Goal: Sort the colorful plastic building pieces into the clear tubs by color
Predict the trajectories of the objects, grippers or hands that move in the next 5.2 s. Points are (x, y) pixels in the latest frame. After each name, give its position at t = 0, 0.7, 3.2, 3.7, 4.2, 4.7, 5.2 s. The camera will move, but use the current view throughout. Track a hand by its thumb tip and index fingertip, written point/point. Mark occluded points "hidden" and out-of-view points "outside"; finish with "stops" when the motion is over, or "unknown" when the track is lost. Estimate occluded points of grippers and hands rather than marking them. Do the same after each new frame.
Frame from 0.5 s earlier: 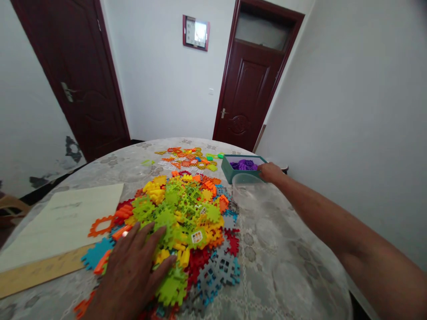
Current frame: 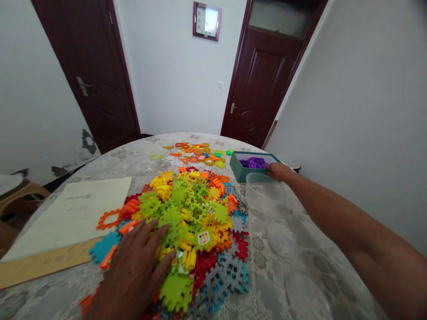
teal cardboard box: (256, 166) (247, 147) hidden (227, 138) (268, 124) (259, 158) (256, 165)
left hand: (169, 252)/(169, 228) (164, 242)/(162, 223) (155, 235)/(143, 217) (151, 233)/(144, 218) (146, 237)/(147, 219) (135, 250)/(148, 230) (134, 253)/(150, 231)
right hand: (267, 174)/(267, 173) (257, 155)/(261, 152) unknown

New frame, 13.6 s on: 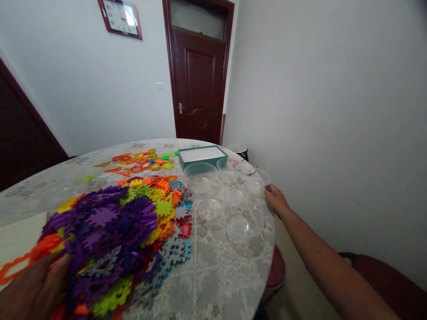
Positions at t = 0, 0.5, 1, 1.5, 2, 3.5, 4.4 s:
heap of colorful building pieces: (117, 240) (117, 240) (117, 240) (108, 255) (112, 253) stops
right hand: (265, 192)/(262, 186) (265, 194)/(264, 187) (213, 283)/(198, 262) (115, 288)/(92, 260) (139, 226)/(143, 210) (133, 237)/(133, 221) (133, 241)/(129, 232)

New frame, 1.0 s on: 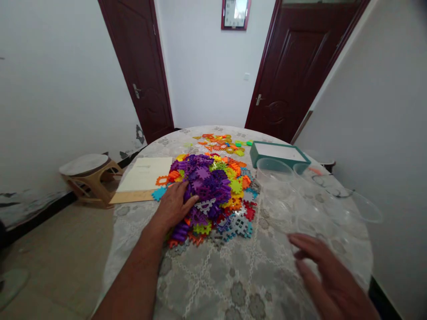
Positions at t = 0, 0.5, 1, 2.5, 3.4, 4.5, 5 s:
heap of colorful building pieces: (208, 196) (203, 195) (202, 196) (203, 196) (203, 195) (193, 200) (193, 201)
left hand: (196, 196)/(190, 183) (190, 188)/(191, 178) (191, 194)/(190, 184) (193, 203)/(196, 185) (193, 199)/(192, 187) (140, 175)/(157, 173) (141, 179)/(152, 179)
right hand: (279, 267)/(270, 241) (202, 217)/(195, 193) (218, 187)/(221, 177) (213, 193)/(215, 182) (214, 195)/(211, 188) (170, 251)/(158, 237) (171, 242)/(167, 229)

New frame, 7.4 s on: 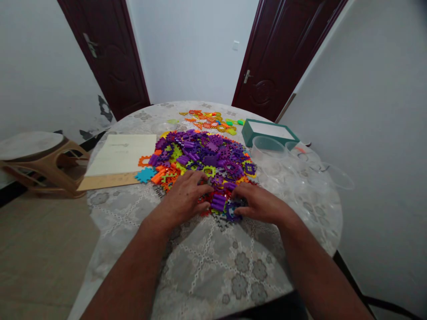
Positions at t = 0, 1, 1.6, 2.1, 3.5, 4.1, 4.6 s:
flat dark purple piece: hidden (228, 190) (226, 188) (244, 188) (237, 183) (231, 194) (237, 184)
left hand: (208, 204)/(215, 194) (217, 200)/(220, 187) (213, 193)/(218, 182) (140, 158)/(137, 157) (195, 187)/(197, 174) (198, 198)/(200, 186) (197, 195)/(200, 186)
right hand: (238, 210)/(233, 202) (228, 195)/(224, 190) (230, 189)/(228, 184) (241, 184)/(241, 187) (238, 184)/(236, 180) (229, 197)/(224, 191) (237, 185)/(234, 179)

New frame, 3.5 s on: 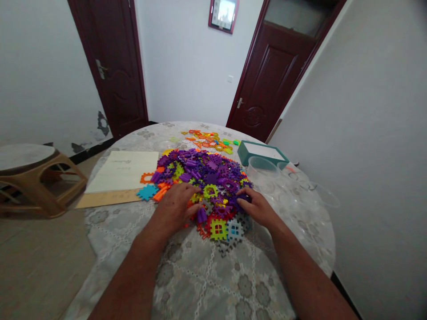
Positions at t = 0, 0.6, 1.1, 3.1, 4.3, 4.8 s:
flat dark purple piece: (238, 201) (233, 212) (238, 201) hidden hidden hidden
ridged purple piece: (202, 214) (203, 212) (202, 209) (193, 191) (216, 211) (255, 144)
left hand: (199, 204)/(201, 192) (201, 216)/(203, 203) (200, 212)/(203, 203) (192, 191)/(194, 188) (212, 209)/(214, 211) (195, 189)/(196, 189)
right hand: (239, 201)/(236, 198) (231, 215)/(226, 209) (239, 203)/(235, 196) unknown

